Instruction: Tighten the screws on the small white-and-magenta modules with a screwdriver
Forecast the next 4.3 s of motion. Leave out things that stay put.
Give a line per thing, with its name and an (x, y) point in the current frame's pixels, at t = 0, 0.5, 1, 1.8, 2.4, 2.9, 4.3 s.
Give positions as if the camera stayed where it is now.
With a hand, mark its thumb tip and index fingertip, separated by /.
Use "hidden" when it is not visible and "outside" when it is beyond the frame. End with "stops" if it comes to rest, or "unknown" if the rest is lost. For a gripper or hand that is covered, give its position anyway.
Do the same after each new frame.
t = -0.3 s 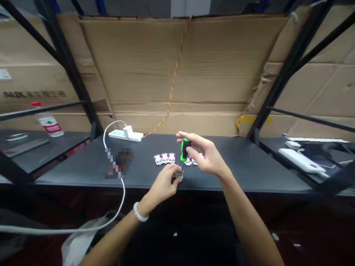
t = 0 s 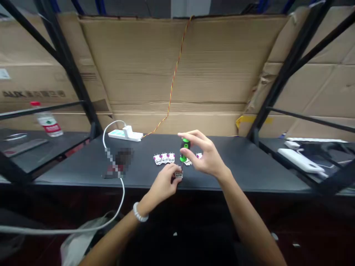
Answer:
right hand: (182, 150)/(178, 138) (182, 148)/(175, 136) (181, 149)/(176, 135) (181, 146)/(175, 136) (178, 150)/(178, 139) (174, 150)/(175, 144) (178, 148)/(180, 138)

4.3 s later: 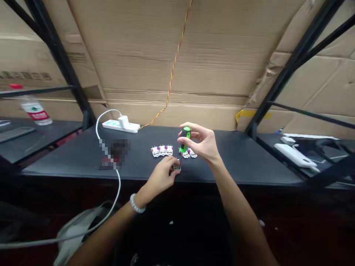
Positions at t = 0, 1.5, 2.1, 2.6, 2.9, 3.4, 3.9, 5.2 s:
green and black screwdriver: (185, 142) (235, 151) (236, 152) (234, 152) (236, 152) (236, 152) (235, 153) (233, 154)
small white-and-magenta module: (176, 166) (175, 151) (177, 150) stops
small white-and-magenta module: (186, 154) (186, 154) (186, 154) (179, 164) (179, 165) (177, 167) (177, 167) (176, 163)
left hand: (177, 171)/(180, 169) (171, 155)/(175, 149) (185, 157)/(187, 154) (182, 167)/(186, 163) (188, 157)/(188, 158) (186, 155)/(188, 158) (186, 157)/(187, 161) (176, 166)/(179, 171)
right hand: (178, 140)/(179, 130) (230, 139)/(235, 136) (231, 140)/(237, 136) (228, 141)/(233, 136) (231, 141)/(236, 137) (230, 141)/(235, 136) (227, 142)/(233, 138) (225, 143)/(230, 139)

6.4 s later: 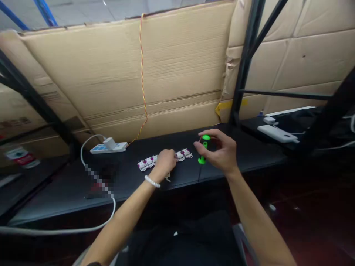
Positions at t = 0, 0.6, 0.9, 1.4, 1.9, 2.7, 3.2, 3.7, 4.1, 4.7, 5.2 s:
green and black screwdriver: (204, 151) (203, 151) (203, 152) (203, 152) (206, 151) (214, 151) (182, 182) (184, 181) (180, 179) stops
left hand: (176, 160)/(175, 161) (175, 161)/(177, 162) (178, 169)/(183, 171) (180, 167)/(182, 169) (177, 165)/(180, 167) (160, 170)/(163, 174) (161, 178)/(162, 181) (163, 181)/(163, 184) (160, 179)/(162, 181) stops
right hand: (194, 144)/(198, 138) (194, 145)/(197, 139) (193, 146)/(196, 140) (193, 146)/(196, 140) (196, 145)/(199, 139) (199, 152)/(196, 152) (170, 180)/(170, 181) (174, 180)/(173, 181) (168, 179)/(168, 180) (167, 181)/(167, 181) (168, 183)/(169, 184)

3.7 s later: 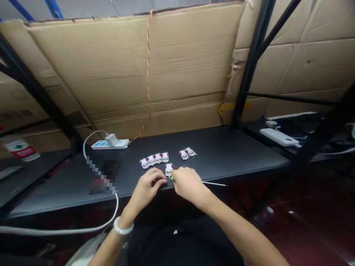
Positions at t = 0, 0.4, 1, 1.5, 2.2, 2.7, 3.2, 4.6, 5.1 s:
green and black screwdriver: (186, 180) (182, 178) (181, 178) (181, 179) (181, 183) (179, 180) (176, 180) (181, 175) (183, 169)
left hand: (165, 179)/(166, 182) (163, 178)/(165, 179) (161, 178)/(163, 180) (163, 178)/(163, 179) (163, 181)/(163, 185) (161, 180)/(160, 182) (158, 176)/(158, 179) (159, 176)/(168, 174) (167, 169)/(170, 172)
right hand: (176, 179)/(175, 180) (171, 178)/(171, 178) (169, 179)/(170, 180) (171, 181)/(171, 182) (173, 186)/(170, 189) (169, 182)/(168, 184) (166, 179)/(164, 181) (173, 176)/(169, 175) (175, 170)/(173, 171)

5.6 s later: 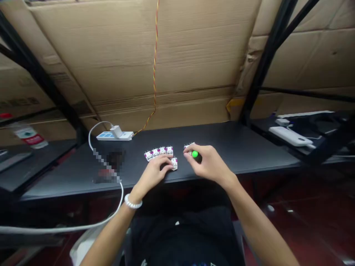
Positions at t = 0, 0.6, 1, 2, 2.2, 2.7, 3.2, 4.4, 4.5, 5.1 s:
green and black screwdriver: (197, 157) (200, 144) (191, 145) (168, 144) (166, 144) (165, 145) stops
right hand: (186, 155)/(183, 157) (199, 142)/(199, 126) (190, 143)/(190, 129) (164, 142)/(156, 131) (162, 143)/(154, 129) (166, 141)/(154, 131) (165, 145)/(158, 132) (168, 146)/(159, 128) (170, 144)/(159, 124) (166, 147)/(159, 132)

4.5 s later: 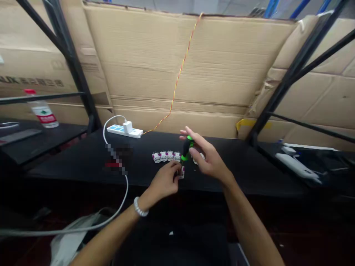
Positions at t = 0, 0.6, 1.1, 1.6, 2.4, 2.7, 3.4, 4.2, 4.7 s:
right hand: (188, 150)/(182, 129) (183, 152)/(180, 136) (186, 150)/(179, 132) (183, 151)/(178, 136) (182, 151)/(178, 140) (186, 150)/(178, 138) (192, 149)/(184, 137) (195, 149)/(184, 136) (185, 149)/(182, 144)

